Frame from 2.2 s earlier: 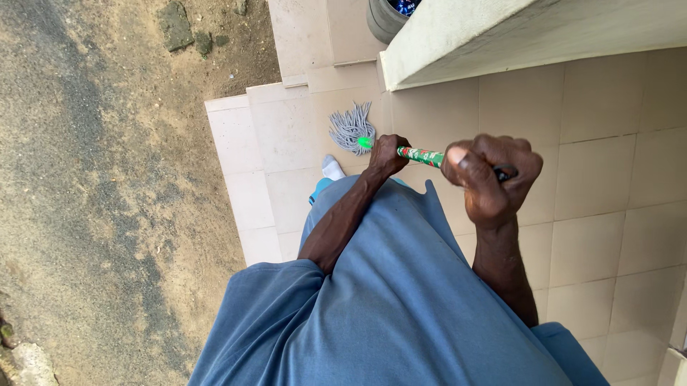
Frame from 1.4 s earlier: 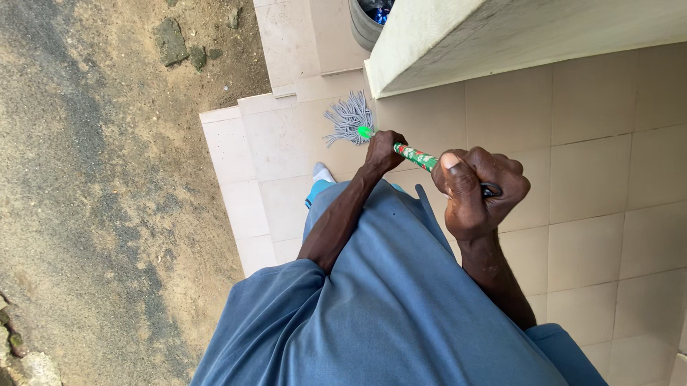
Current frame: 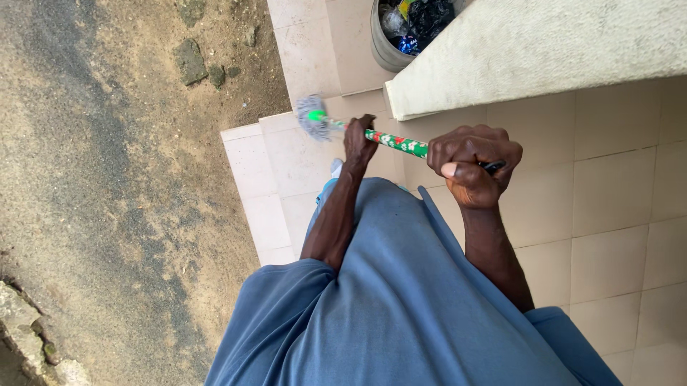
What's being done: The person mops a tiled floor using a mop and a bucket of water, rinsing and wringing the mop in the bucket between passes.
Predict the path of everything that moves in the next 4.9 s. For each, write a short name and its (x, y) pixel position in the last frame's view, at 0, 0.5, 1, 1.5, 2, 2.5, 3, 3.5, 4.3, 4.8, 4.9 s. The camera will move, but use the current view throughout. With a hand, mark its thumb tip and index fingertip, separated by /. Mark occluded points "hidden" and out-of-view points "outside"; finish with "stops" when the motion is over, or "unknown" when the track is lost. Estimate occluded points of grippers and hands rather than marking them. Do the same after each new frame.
string mop with green floral handle: (376, 136) (396, 188) (407, 157) (385, 160) (420, 230) (464, 250) (431, 237) (431, 279) (414, 310) (419, 379) (421, 379)
left hand: (372, 130)/(373, 118) (400, 156)/(401, 147) (419, 140)/(411, 145) (388, 137)/(380, 146) (410, 178)/(399, 186) (455, 189)/(443, 194) (432, 210)/(427, 202) (430, 240)/(431, 238) (410, 262)/(405, 263) (414, 287)/(403, 290) (422, 289)/(410, 290)
right hand: (450, 168)/(468, 175) (594, 338)/(617, 352) (453, 189)/(472, 206) (450, 189)/(472, 203) (637, 357)/(646, 366) outside (455, 312)/(470, 325) (475, 351)/(482, 367) outside outside outside

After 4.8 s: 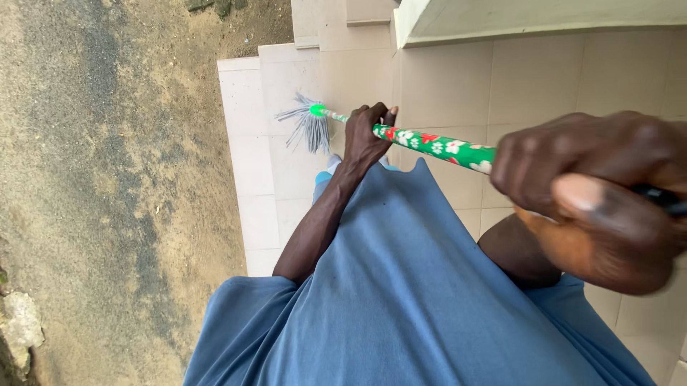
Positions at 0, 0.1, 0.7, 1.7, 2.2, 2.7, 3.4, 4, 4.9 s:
string mop with green floral handle: (386, 133) (389, 129) (368, 100) (245, 101) (171, 105) (155, 177) (198, 371) outside outside
left hand: (395, 111)/(383, 124) (404, 110)/(390, 121) (391, 93)/(378, 103) (255, 87)/(255, 112) (145, 65)/(185, 106) (112, 237)/(28, 215) outside outside outside
right hand: (562, 180)/(585, 200) (565, 163)/(588, 191) (374, 93)/(398, 110) (279, 94)/(275, 82) (244, 160)/(226, 135) (223, 182)/(207, 173) outside/(226, 361) outside outside

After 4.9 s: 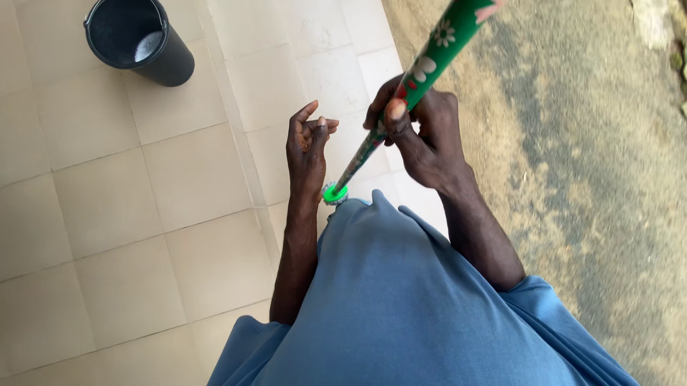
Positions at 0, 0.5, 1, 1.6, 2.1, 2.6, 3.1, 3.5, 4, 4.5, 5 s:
string mop with green floral handle: (389, 118) (399, 52) outside outside outside outside outside outside outside outside outside
black plastic bucket: (140, 39) (140, 39) (140, 39) (140, 39) (140, 39) (140, 39) (140, 39) (140, 39) (140, 39) (139, 41) (184, 17)
left hand: (323, 120)/(317, 104) (350, 100)/(351, 88) (346, 54)/(352, 45) outside outside outside outside (158, 0)/(160, 10) (162, 42)/(174, 51) (166, 45)/(167, 50) (207, 32)/(208, 36)
right hand: (394, 114)/(377, 116) (403, 42)/(387, 52) outside outside outside outside outside outside outside outside outside

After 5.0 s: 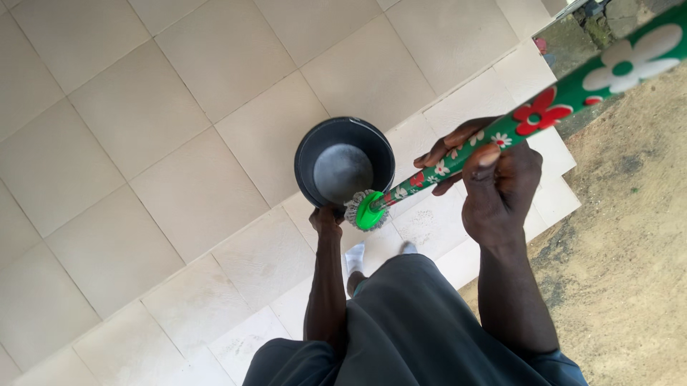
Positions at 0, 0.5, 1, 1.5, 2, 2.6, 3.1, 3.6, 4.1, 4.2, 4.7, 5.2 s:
string mop with green floral handle: (472, 148) (451, 168) (413, 161) (411, 181) (407, 173) (396, 176) (411, 191) (414, 215) (424, 225) (421, 222) (376, 199) (391, 234)
black plastic bucket: (345, 164) (372, 197) (366, 192) (366, 200) stops
left hand: (333, 201)/(331, 199) (366, 233)/(362, 228) (363, 224)/(360, 221) (367, 233)/(361, 227) (361, 236)/(346, 237) (362, 211)/(359, 205) (367, 203)/(371, 201) (368, 203)/(371, 201) (355, 213)/(362, 210) (355, 213)/(362, 210) (355, 208)/(362, 208) (345, 195)/(366, 188)
right hand: (487, 158)/(455, 157) (438, 183)/(426, 177) (387, 179)/(386, 179) (370, 192)/(371, 189) (380, 187)/(383, 186) (371, 189)/(374, 188) (374, 197)/(375, 194) (373, 210)/(376, 203) (388, 208)/(380, 195) (386, 205)/(379, 193) (382, 204)/(380, 205) (386, 225)/(381, 226)

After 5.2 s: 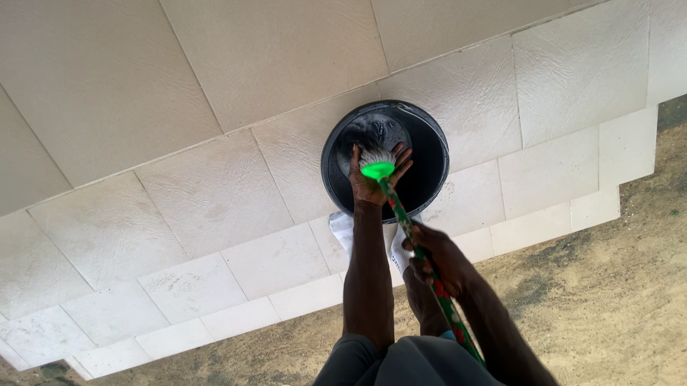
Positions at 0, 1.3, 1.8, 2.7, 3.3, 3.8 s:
string mop with green floral handle: (413, 241) (410, 255) (417, 254) (420, 256) (416, 270) (403, 227)
left hand: (353, 149)/(391, 145) (388, 183)/(394, 184) (399, 179)/(400, 178) (405, 186)/(398, 187) (403, 197)/(396, 182) (404, 190)/(407, 193)
right hand: (415, 233)/(402, 226) (369, 136)/(364, 139) (378, 148)/(384, 149) (378, 151)/(387, 156) (375, 150)/(384, 128) (399, 235)/(424, 203)

